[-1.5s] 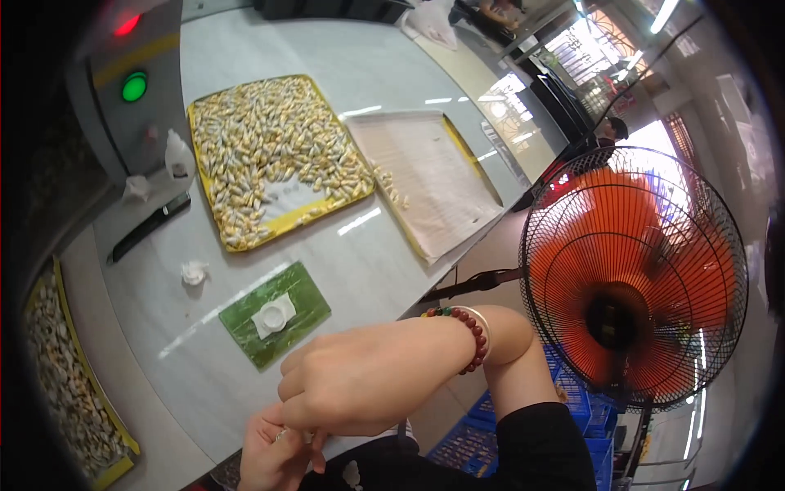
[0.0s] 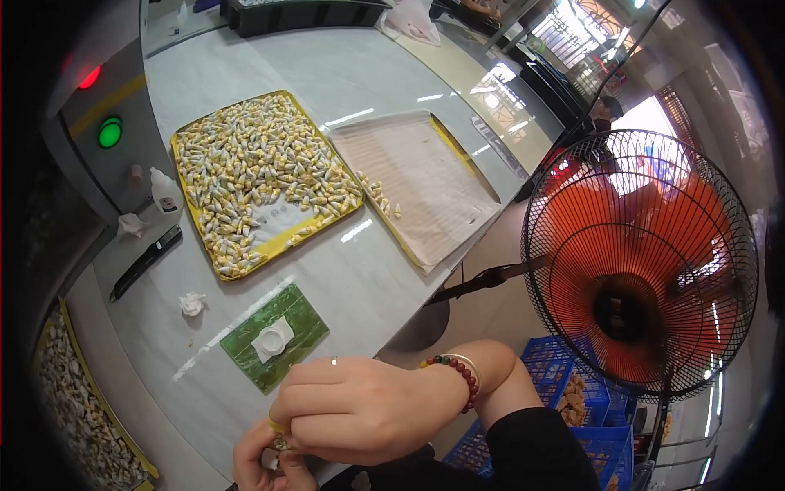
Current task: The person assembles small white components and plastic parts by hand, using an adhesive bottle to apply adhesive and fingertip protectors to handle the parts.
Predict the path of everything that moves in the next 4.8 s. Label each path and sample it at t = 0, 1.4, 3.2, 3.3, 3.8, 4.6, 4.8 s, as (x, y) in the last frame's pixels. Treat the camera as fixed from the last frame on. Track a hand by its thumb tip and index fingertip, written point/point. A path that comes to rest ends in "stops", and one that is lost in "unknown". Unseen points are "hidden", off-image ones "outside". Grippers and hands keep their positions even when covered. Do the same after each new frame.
white and gold figurine torso with arms: (281, 443) (323, 434) (333, 434) (331, 436) (343, 452) (337, 439) (325, 442)
white and gold figurine torso: hidden (301, 463) (294, 441) (295, 447) (293, 466) (295, 466) (282, 470)
left hand: (288, 442)/(263, 428) (325, 433)/(301, 414) (322, 450)/(338, 421) (330, 443)/(330, 402) (342, 459)/(317, 436) (339, 446)/(315, 432) (319, 446)/(298, 434)
right hand: (301, 447)/(316, 433) (324, 434)/(339, 421) (346, 451)/(341, 418) (337, 440)/(339, 429) (354, 449)/(357, 452) (331, 430)/(330, 430) (337, 424)/(326, 423)

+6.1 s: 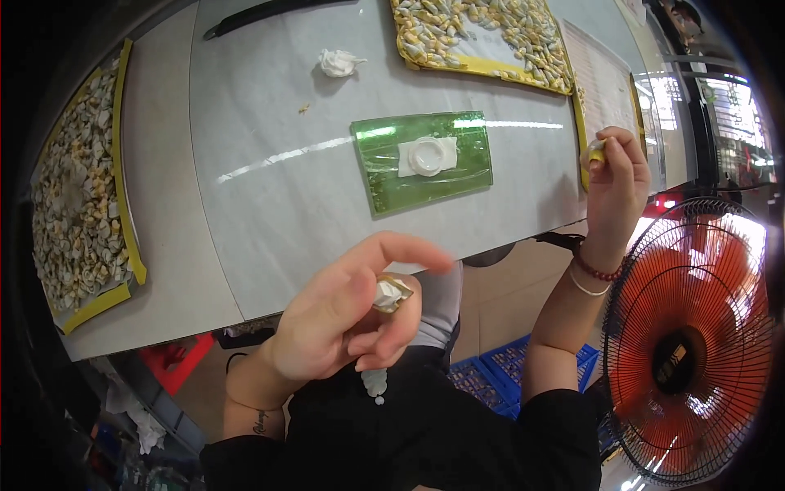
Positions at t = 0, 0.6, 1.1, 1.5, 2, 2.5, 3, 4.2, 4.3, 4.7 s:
white and gold figurine torso: (390, 295) (371, 307) (373, 313) (392, 322) (418, 345) (429, 345) (433, 348) (411, 317) (412, 317) (382, 312)
small white and gold figurine arm: (595, 146) (435, 159) (431, 155) (425, 267) (415, 325) (432, 323) (437, 325) (496, 245) (531, 199) (532, 146)
left hand: (359, 257)/(439, 280) (318, 297)/(380, 258) (335, 338)/(395, 284) (354, 328)/(418, 297) (396, 323)/(428, 335) (416, 326)/(430, 341) (420, 324)/(428, 343) (367, 324)/(437, 296) (357, 319)/(435, 299) (332, 303)/(403, 300)
right hand: (614, 140)/(601, 130) (471, 158)/(463, 146) (470, 152)/(461, 142) (470, 257)/(481, 248) (438, 329)/(454, 316) (445, 336)/(468, 324) (453, 324)/(476, 322) (521, 247)/(538, 235) (544, 204)/(554, 185) (548, 149)/(555, 146)

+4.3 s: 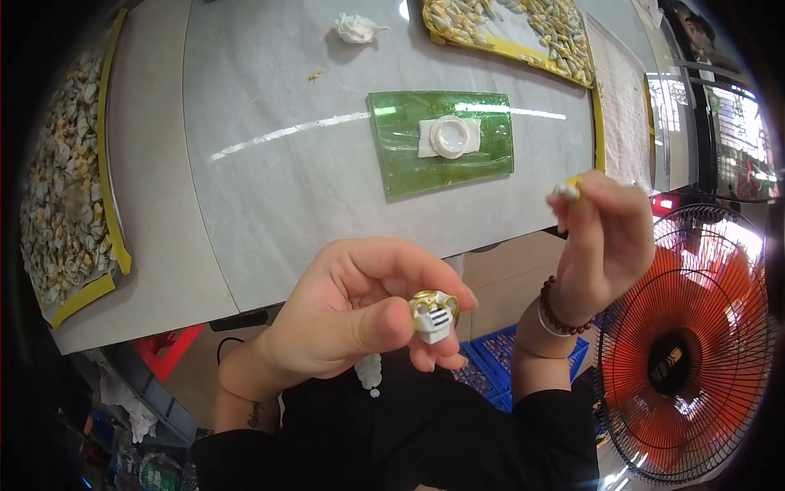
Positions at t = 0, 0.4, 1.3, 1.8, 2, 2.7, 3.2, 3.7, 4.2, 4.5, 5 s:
white and gold figurine torso: (433, 315) (400, 310) (387, 313) (396, 311) (397, 310) (440, 322) (446, 321) (453, 316) (419, 297) (377, 273) (367, 319)
small white and gold figurine arm: (563, 193) (544, 137) (550, 138) stops
small white and gold figurine arm: hidden hidden hidden (457, 134) (453, 136) (470, 304) (459, 310) (459, 296) (421, 268) (360, 241) (355, 324)
crumpled white tissue wad: (357, 28) (357, 28) (357, 28) (357, 28) (357, 28) (357, 28) (357, 28) (357, 28) (357, 28) (357, 28) (479, 254)
left hand: (377, 322)/(453, 294) (346, 303)/(420, 295) (339, 320)/(410, 283) (361, 333)/(419, 279) (356, 334)/(420, 273) (413, 307)/(444, 307) (428, 318)/(443, 311) (437, 304)/(448, 304) (369, 261)/(441, 275) (309, 251)/(399, 242) (311, 357)/(387, 267)
right hand: (564, 197)/(576, 179) (562, 140)/(569, 137) (559, 63)/(551, 51) (485, 132)/(478, 125) (480, 133)/(476, 127) (491, 294)/(502, 266) (466, 314)/(495, 294) (463, 301)/(495, 289) (621, 157)/(590, 117) (414, 21)/outside (478, 282)/(479, 218)

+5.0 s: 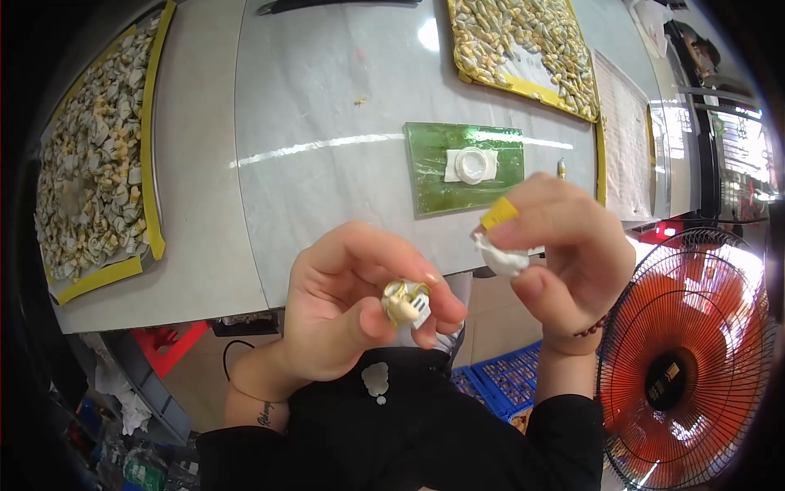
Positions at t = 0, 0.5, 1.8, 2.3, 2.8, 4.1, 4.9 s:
white and gold figurine torso: (411, 304) (406, 319) (441, 309) (441, 301) (449, 336) (429, 294) (411, 294)
small white and gold figurine arm: (562, 169) (562, 169) (562, 169) (562, 169) hidden (552, 164) (475, 160)
small white and gold figurine arm: (400, 308) (391, 327) (458, 300) (463, 293) (443, 309) (415, 316) (412, 318)
crumpled white tissue wad: (502, 257) (536, 336) (503, 341) (478, 333) (397, 94) (408, 79) (408, 79)
left hand: (366, 329)/(426, 266) (339, 337)/(416, 279) (407, 336)/(445, 286) (435, 332)/(417, 274) (393, 328)/(465, 307) (408, 316)/(435, 262) (405, 329)/(400, 263)
right hand: (499, 282)/(502, 230) (518, 344)/(530, 329) (487, 346)/(531, 339) (484, 342)/(515, 325) (427, 97)/(416, 69) (562, 173)/(568, 169) (496, 163)/(496, 159)

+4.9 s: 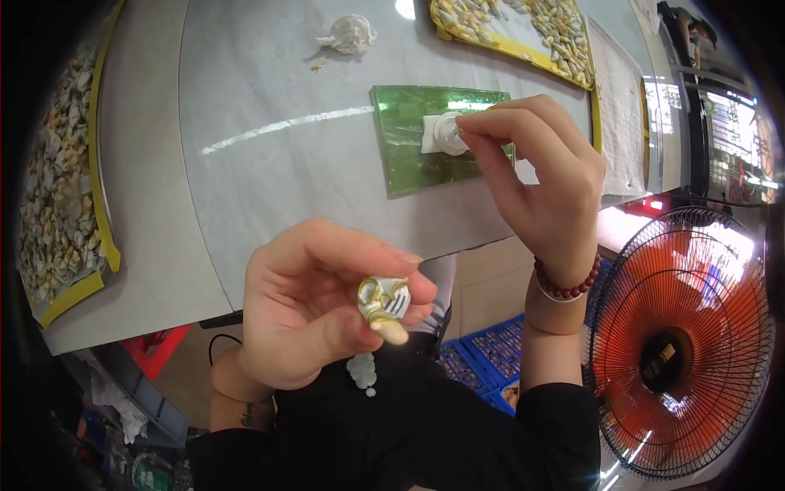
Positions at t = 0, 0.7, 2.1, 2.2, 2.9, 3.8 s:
white and gold figurine torso: (384, 297) (420, 301) (439, 338) (436, 329) (417, 326) (392, 304)
small white and gold figurine arm: (457, 126) (469, 305) (458, 327) (456, 318) (431, 345) (401, 313)
small white and gold figurine arm: (386, 327) (433, 294) (464, 359) (463, 349) (407, 342) (376, 299)
left hand: (378, 345)/(369, 256) (385, 319)/(425, 256) (433, 350)/(443, 307) (435, 347)/(438, 297) (454, 369)/(410, 301) (406, 336)/(392, 283)
right hand: (483, 131)/(482, 126) (458, 336)/(510, 314) (464, 328)/(496, 333) (464, 328)/(496, 327) (449, 317)/(452, 304) (431, 343)/(438, 295)

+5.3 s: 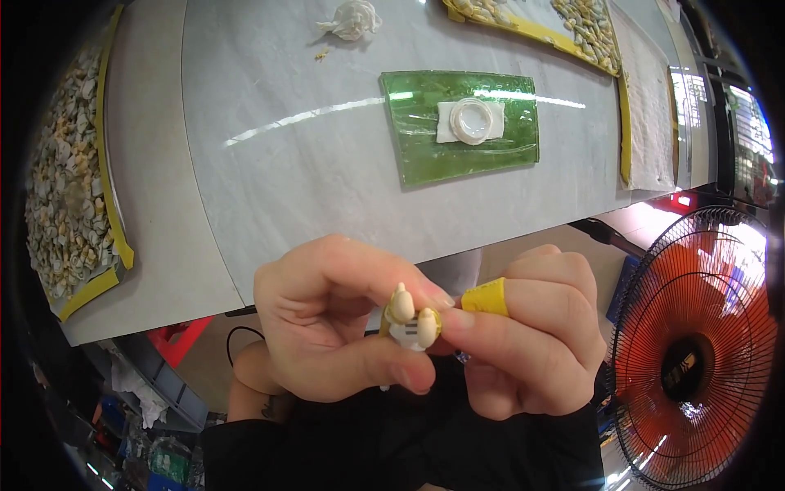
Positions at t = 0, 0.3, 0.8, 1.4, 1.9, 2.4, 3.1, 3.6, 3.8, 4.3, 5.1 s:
white and gold figurine torso: (410, 330) (396, 322) (339, 331) (378, 343) (395, 337) (395, 324) (400, 325) (376, 326) (392, 347) (413, 357) (412, 338)
small white and gold figurine arm: (428, 325) (415, 314) (348, 318) (401, 345) (417, 339) (415, 325) (422, 318) (392, 329) (410, 354) (450, 354) (435, 324)
small white and gold figurine arm: (401, 306) (389, 295) (317, 300) (367, 343) (384, 341) (384, 327) (388, 309) (358, 314) (376, 341) (429, 356) (406, 324)
crumpled white tissue wad: (355, 20) (355, 20) (344, 20) (475, 342) (464, 346) (461, 331) (549, 325) (499, 346) (473, 369) (471, 344) (447, 327)
left hand: (414, 401)/(409, 299) (402, 389)/(398, 292) (352, 394)/(340, 295) (422, 426)/(352, 301) (433, 393)/(371, 306) (435, 399)/(366, 292) (431, 387)/(395, 282) (395, 394)/(377, 294) (413, 414)/(371, 301) (437, 402)/(404, 327) (431, 393)/(403, 303)
right hand: (452, 349)/(449, 321) (460, 339)/(449, 300) (370, 20)/outside (458, 330)/(499, 351) (454, 352)/(479, 379) (429, 344)/(490, 367) (501, 357)/(591, 329) (477, 344)/(530, 338) (460, 361)/(497, 355) (470, 343)/(502, 338) (429, 364)/(477, 365)

